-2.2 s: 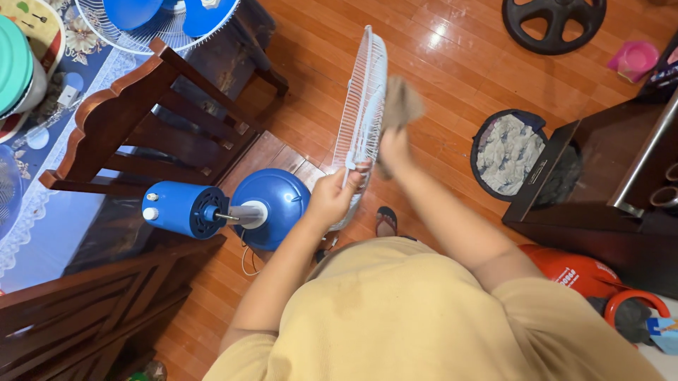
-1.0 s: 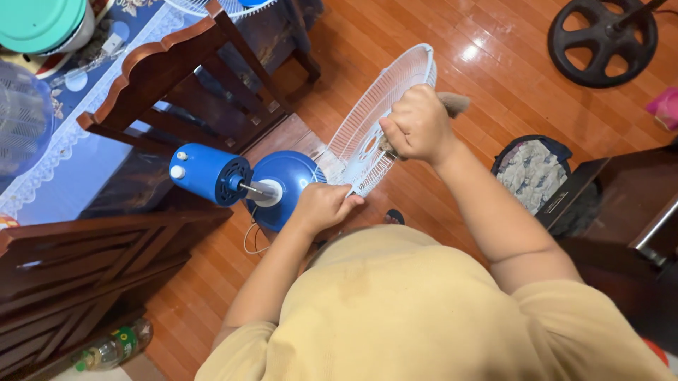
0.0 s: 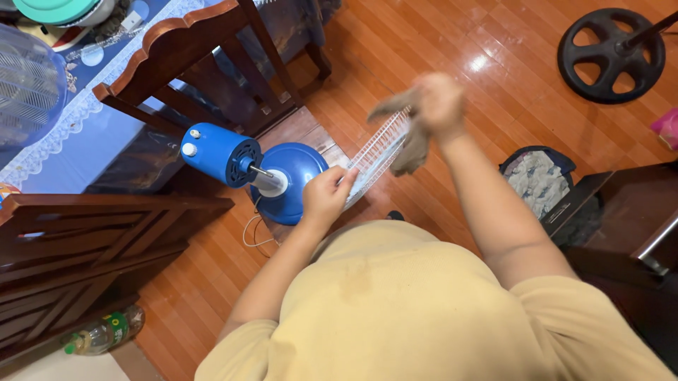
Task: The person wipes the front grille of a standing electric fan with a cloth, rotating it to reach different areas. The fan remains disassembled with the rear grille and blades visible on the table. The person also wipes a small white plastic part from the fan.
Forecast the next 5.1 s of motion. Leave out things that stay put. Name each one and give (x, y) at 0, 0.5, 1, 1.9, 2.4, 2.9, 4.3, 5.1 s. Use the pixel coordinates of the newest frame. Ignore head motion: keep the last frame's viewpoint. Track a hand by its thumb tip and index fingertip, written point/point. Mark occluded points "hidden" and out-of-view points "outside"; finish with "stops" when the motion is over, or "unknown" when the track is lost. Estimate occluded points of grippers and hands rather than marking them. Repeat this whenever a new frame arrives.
white wire fan grille with hub ring: (381, 148) (355, 122) (352, 97) (341, 107) (348, 110) (346, 114) (349, 166) (365, 164)
brown cloth: (408, 132) (383, 118) (382, 129) (461, 85) (379, 86) (384, 90) (373, 95) (387, 117)
left hand: (350, 171)/(346, 184) (322, 152)/(326, 154) (313, 131)/(323, 139) (235, 168)/(264, 152) (261, 170)/(297, 158) (266, 165)/(301, 154) (340, 183)/(345, 182) (346, 200)/(348, 206)
right hand: (433, 84)/(431, 93) (379, 157)/(379, 126) (353, 150)/(346, 123) (472, 67)/(482, 59) (391, 111)/(381, 100) (397, 115)/(386, 98) (358, 127)/(361, 128) (371, 121)/(381, 123)

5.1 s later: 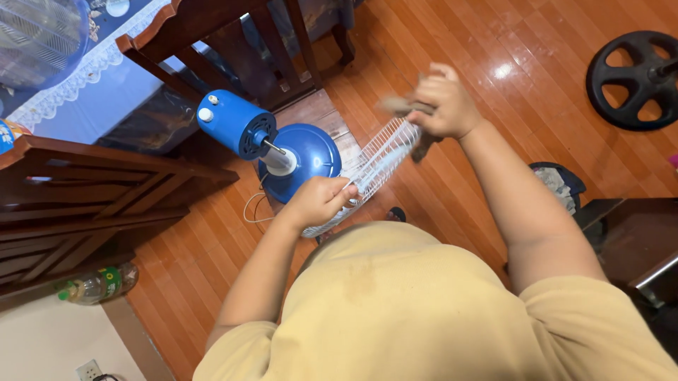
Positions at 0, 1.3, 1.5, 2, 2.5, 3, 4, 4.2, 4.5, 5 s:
white wire fan grille with hub ring: (381, 159) (371, 144) (382, 144) (368, 147) (368, 152) (366, 142) (351, 173) (357, 163) (357, 159) (394, 78)
brown cloth: (413, 114) (400, 89) (446, 71) (441, 93) (372, 132) (385, 106) (410, 102) (387, 95) (361, 120) (345, 133)
left hand: (356, 191)/(356, 198) (356, 187)/(356, 175) (336, 203)/(342, 189) (366, 168)/(352, 159) (362, 169)/(345, 161) (351, 176)/(342, 172) (341, 194)/(334, 174) (355, 176)/(350, 157) (350, 174)/(337, 161) (352, 170)/(349, 159)
right hand: (397, 116)/(405, 119) (413, 78)/(410, 80) (446, 49)/(436, 56) (378, 100)/(392, 101) (370, 134)/(372, 133) (397, 99)/(397, 104) (337, 140)/(359, 145) (343, 110)/(348, 116) (390, 114)/(373, 97) (355, 157)/(349, 149)

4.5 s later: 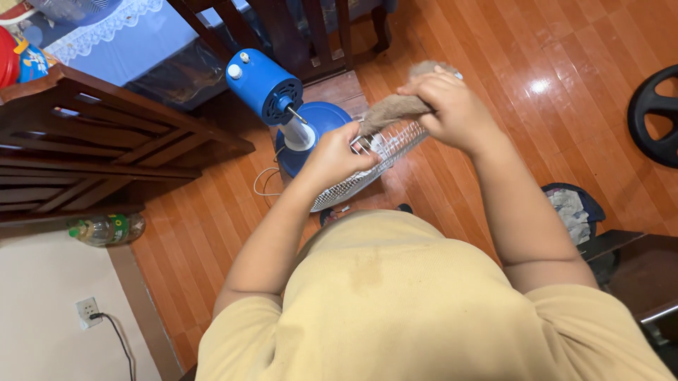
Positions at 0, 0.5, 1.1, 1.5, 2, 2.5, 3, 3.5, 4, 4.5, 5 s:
white wire fan grille with hub ring: (388, 146) (441, 67) (395, 148) (402, 75) (382, 83) (395, 96) (426, 115) (472, 91) (443, 101) (440, 68) (399, 63)
brown cloth: (399, 106) (381, 117) (408, 94) (418, 115) (448, 85) (428, 85) (520, 172) (532, 155) (441, 60) (370, 76) (358, 82)
left hand: (379, 160)/(366, 146) (380, 157)/(378, 145) (375, 165)/(369, 154) (305, 107)/(331, 108) (265, 120)/(295, 114) (307, 128)/(335, 134) (403, 208)/(395, 196) (350, 100)/(346, 88) (347, 109)/(350, 95) (342, 112)/(337, 93) (319, 114)/(311, 98)
right hand: (430, 105)/(417, 84) (388, 144)/(383, 134) (443, 81)/(439, 78) (404, 137)/(406, 132) (447, 108)/(450, 106) (445, 67)/(445, 58) (535, 121)/(509, 115) (552, 150)/(551, 130) (446, 96)/(463, 62) (369, 85)/(368, 73) (373, 71)/(368, 64)

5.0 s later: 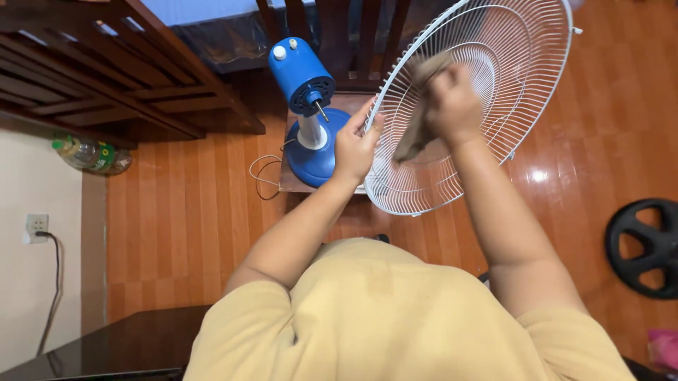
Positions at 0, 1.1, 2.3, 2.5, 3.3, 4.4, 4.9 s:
white wire fan grille with hub ring: (471, 97) (407, 53) outside outside outside outside outside
brown cloth: (421, 101) (466, 48) (412, 59) (357, 77) (302, 69) outside outside
wooden slat-back chair: (337, 48) (337, 48) (337, 48) (337, 48) (278, 109) (142, 111) (142, 111)
left hand: (378, 117)/(374, 100) (274, 55)/(294, 50) (179, 56)/(195, 47) (134, 74)/(148, 70) (122, 80)/(106, 96) (111, 76)/(121, 88) (150, 62)/(155, 61)
right hand: (439, 95)/(437, 88) (458, 46)/(465, 20) (426, 30)/(417, 23) (347, 45)/(346, 29) (273, 48)/(281, 25) outside (204, 19)/outside

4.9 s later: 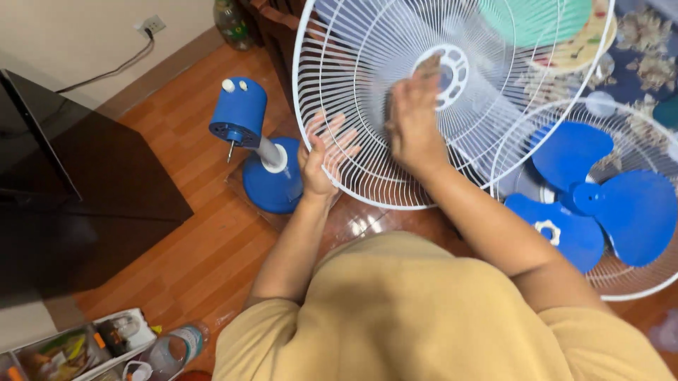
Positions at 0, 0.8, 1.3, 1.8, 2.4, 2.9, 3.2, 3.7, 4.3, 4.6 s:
white wire fan grille with hub ring: (445, 74) (442, 72) (446, 88) (506, 75) (507, 59) (423, 75) (403, 81) (411, 59) (403, 50) (416, 23)
brown cloth: (422, 76) (469, 146) (518, 192) (539, 208) (496, 191) (427, 182) (420, 174) (447, 153) (455, 143) (461, 145)
wooden slat-back chair: (284, 58) (284, 58) (284, 58) (284, 58) (318, 95) (259, 111) (267, 100) stops
blue fan motor and stand: (257, 146) (257, 146) (257, 146) (257, 146) (263, 146) (205, 141) (227, 138) stops
left hand: (311, 135)/(322, 114) (340, 104)/(342, 87) (376, 111)/(370, 103) (417, 110)/(422, 106) (396, 93)/(386, 81) (313, 125)/(304, 111) (354, 121)/(346, 91) (359, 105)/(349, 102) (367, 101)/(357, 101) (377, 92)/(361, 75)
right hand: (394, 130)/(394, 91) (447, 153)/(449, 143) (543, 164)/(531, 169) (549, 176)/(542, 164) (517, 167)/(519, 150) (443, 157)/(442, 150) (433, 148)/(429, 144) (451, 127)/(445, 131) (467, 111)/(449, 120) (476, 112)/(455, 120)

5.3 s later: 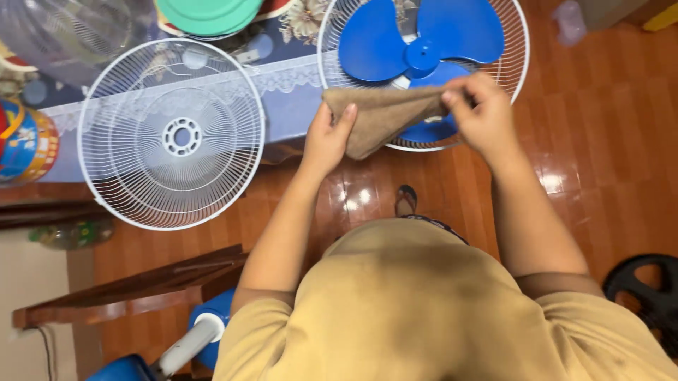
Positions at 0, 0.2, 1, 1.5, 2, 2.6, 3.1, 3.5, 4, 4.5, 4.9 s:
brown cloth: (379, 116) (439, 83) (422, 82) (395, 97) (385, 85) (402, 88) (394, 77) (386, 78) (393, 97) (426, 49) (386, 97)
small white plastic fan nut: (434, 117) hidden hidden hidden hidden (393, 53) (388, 48) (369, 51) (374, 62) (360, 91) (369, 90)
left hand: (350, 106)/(351, 96) (415, 64)/(399, 63) (430, 76)/(419, 72) (388, 68)/(383, 63) (366, 59)/(368, 60) (380, 44)/(391, 44) (354, 47)/(398, 31) (364, 51)/(374, 18) (374, 60)/(374, 19) (341, 64)/(365, 63) (353, 74)/(369, 79)
right hand: (443, 95)/(446, 90) (494, 68)/(511, 50) (440, 79)/(424, 76) (394, 80)/(388, 66) (398, 54)/(389, 39) (427, 52)/(413, 42) (392, 56)/(399, 51) (387, 49)/(399, 45) (389, 59)/(405, 55) (423, 34)/(424, 19) (384, 70)/(371, 60)

